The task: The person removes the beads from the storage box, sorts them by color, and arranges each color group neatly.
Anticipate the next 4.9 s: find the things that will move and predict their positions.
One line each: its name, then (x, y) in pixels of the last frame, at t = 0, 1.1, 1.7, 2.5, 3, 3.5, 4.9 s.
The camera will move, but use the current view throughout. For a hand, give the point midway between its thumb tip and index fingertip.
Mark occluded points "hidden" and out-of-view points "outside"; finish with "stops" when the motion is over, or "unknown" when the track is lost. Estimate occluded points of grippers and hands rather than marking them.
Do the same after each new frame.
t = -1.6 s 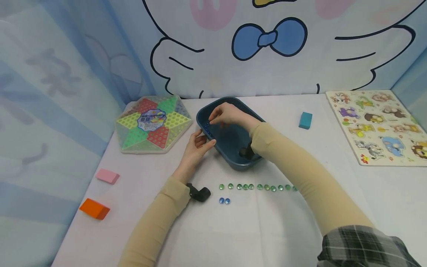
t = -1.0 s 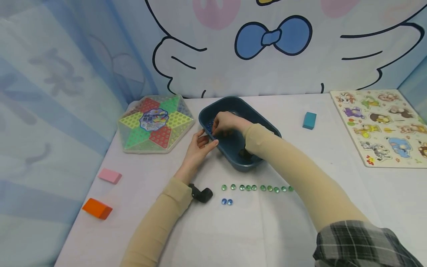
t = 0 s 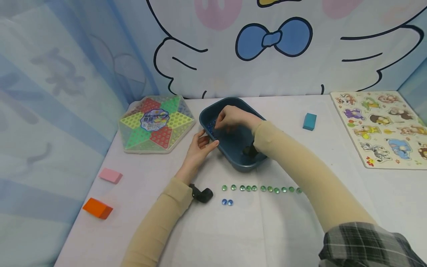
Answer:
light blue glass bead: hidden (249, 164) (246, 198) (239, 200) stops
right hand: (218, 128) (252, 165) (249, 198) (241, 200) (239, 200) (239, 201) (225, 118)

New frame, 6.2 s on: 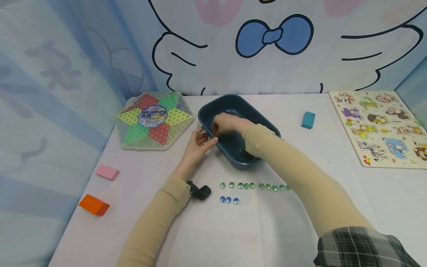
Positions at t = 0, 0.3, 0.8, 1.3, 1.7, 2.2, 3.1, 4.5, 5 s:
light blue glass bead: hidden hidden (222, 123) (237, 143) (248, 166) (247, 195) (243, 200) stops
right hand: (216, 136) (217, 130) (223, 123) (239, 142) (250, 169) (248, 197) (244, 201) (218, 116) (214, 127)

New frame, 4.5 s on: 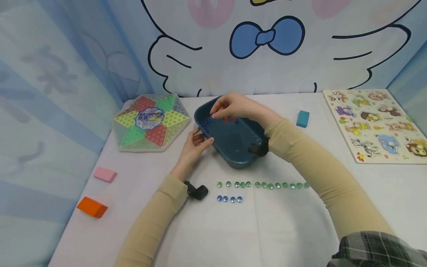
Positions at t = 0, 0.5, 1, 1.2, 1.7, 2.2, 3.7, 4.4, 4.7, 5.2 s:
light blue glass bead: hidden hidden hidden hidden hidden (241, 122) (247, 198) stops
right hand: (213, 117) (210, 128) (209, 131) (209, 130) (215, 112) (242, 123) (247, 199) (249, 199) (250, 197) (222, 124)

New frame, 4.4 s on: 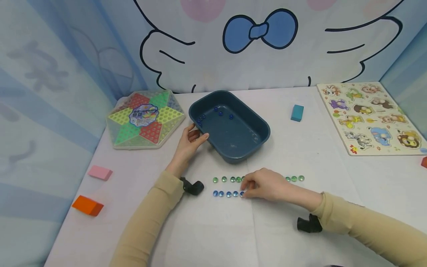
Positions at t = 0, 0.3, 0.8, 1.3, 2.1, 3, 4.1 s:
right hand: (244, 193) (245, 191) (216, 119) (204, 108) (203, 127) (213, 111) (259, 189)

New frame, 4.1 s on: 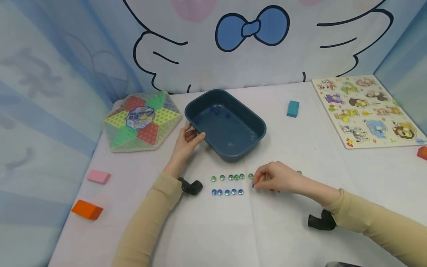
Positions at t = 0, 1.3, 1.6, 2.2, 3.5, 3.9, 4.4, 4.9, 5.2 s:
blue glass bead: (254, 185) (245, 191) stops
right hand: (256, 185) (248, 190) (249, 190) (230, 133) (201, 120) (199, 121) (197, 122) (200, 120) (200, 119)

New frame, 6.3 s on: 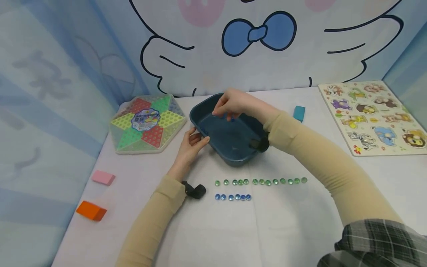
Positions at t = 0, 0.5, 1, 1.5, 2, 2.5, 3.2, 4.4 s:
dark blue glass bead: hidden (243, 141) (261, 174) (257, 193) stops
right hand: (215, 115) (245, 142) (262, 174) (259, 193) (257, 195) (258, 195) (252, 167) (206, 128)

